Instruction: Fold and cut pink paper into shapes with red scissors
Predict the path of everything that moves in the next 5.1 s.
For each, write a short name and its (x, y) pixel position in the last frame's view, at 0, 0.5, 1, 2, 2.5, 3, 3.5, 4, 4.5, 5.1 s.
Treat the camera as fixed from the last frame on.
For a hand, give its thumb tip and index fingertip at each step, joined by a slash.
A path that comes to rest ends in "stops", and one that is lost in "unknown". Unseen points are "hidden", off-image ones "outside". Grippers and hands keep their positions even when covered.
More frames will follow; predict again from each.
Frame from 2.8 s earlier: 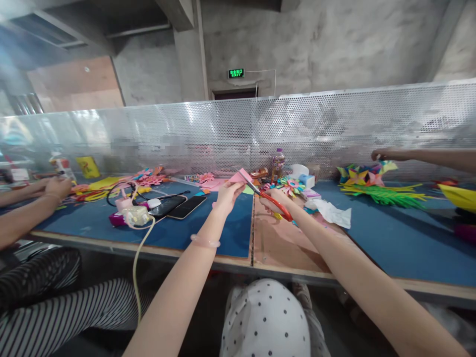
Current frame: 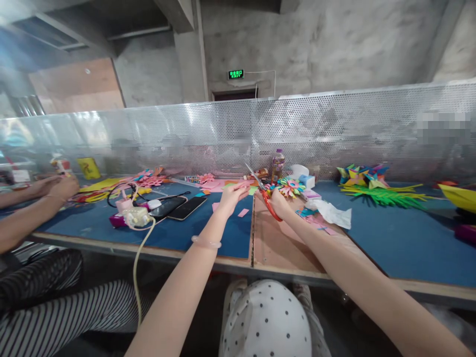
pink paper piece: (242, 185) (247, 188) (249, 187) (254, 194) (254, 198) (255, 195) stops
left hand: (248, 188)/(250, 183) (250, 190)/(252, 184) (251, 192)/(253, 180) (254, 194)/(256, 185) (254, 198)/(256, 192) (254, 196)/(255, 190) (256, 188)/(260, 189) (257, 192)/(256, 190) stops

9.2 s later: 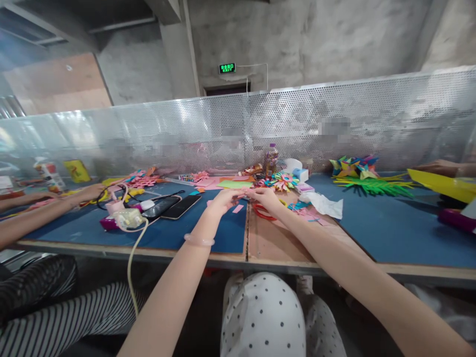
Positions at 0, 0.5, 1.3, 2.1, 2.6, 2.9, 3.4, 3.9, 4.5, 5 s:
left hand: (246, 192)/(248, 189) (245, 191)/(246, 190) (246, 192)/(247, 190) (247, 192)/(249, 190) (246, 191)/(249, 188) (247, 191)/(249, 189) (245, 182)/(251, 196) (249, 192)/(249, 189) (245, 189)/(245, 187) (245, 189)/(247, 186)
right hand: (248, 193)/(245, 194) (246, 194)/(241, 195) (243, 195)/(241, 197) (241, 197)/(240, 199) (242, 198)/(240, 201) (242, 198)/(241, 200) (258, 192)/(257, 193) (259, 188)/(259, 186) (251, 206)/(259, 204) (258, 207)/(264, 201)

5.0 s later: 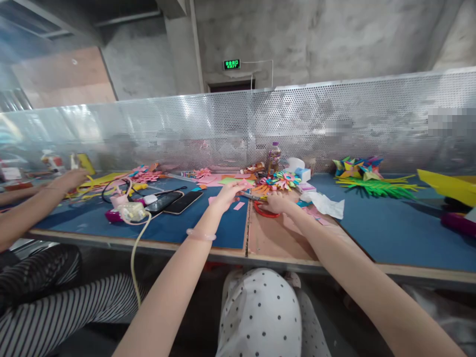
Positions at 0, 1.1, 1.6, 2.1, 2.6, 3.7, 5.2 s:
red-handled scissors: (263, 205) (250, 184) (249, 186) (264, 182) (266, 186) (264, 192) (264, 192)
pink paper piece: (245, 184) (251, 190) (247, 193) (235, 181) (228, 175) stops
left hand: (246, 186)/(248, 184) (254, 188)/(253, 190) (255, 192)/(258, 191) (241, 181)/(240, 180) (233, 173)/(229, 170) stops
right hand: (258, 205)/(264, 199) (248, 196)/(254, 188) (250, 197)/(255, 189) (268, 188)/(270, 190) (271, 193)/(271, 199) (268, 200)/(267, 203) (268, 199)/(269, 203)

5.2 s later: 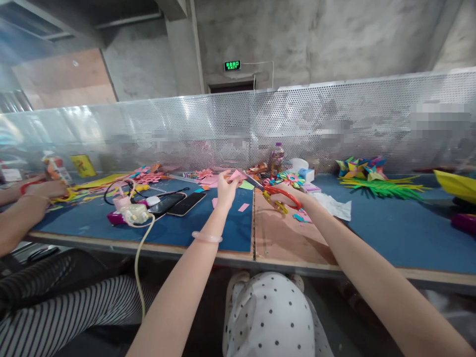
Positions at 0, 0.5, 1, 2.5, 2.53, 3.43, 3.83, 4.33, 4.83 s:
left hand: (240, 177)/(231, 171) (239, 176)/(232, 171) (239, 176)/(231, 170) (239, 174)/(232, 170) (239, 174)/(232, 170) (244, 177)/(243, 177) stops

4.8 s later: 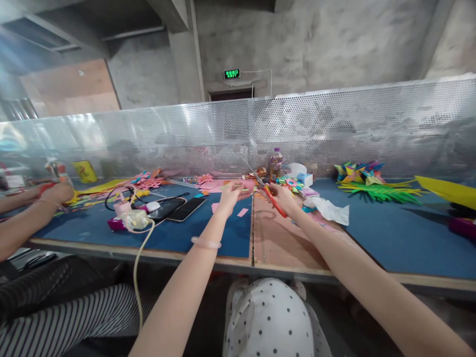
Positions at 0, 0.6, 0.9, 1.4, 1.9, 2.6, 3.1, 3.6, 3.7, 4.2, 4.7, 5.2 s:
red-handled scissors: (269, 194) (271, 197) (271, 198) (271, 199) (271, 199) (271, 199) (271, 198) (271, 199) (272, 199) (270, 203) (271, 208) (274, 209)
right hand: (262, 192)/(265, 193) (267, 204)/(266, 204) stops

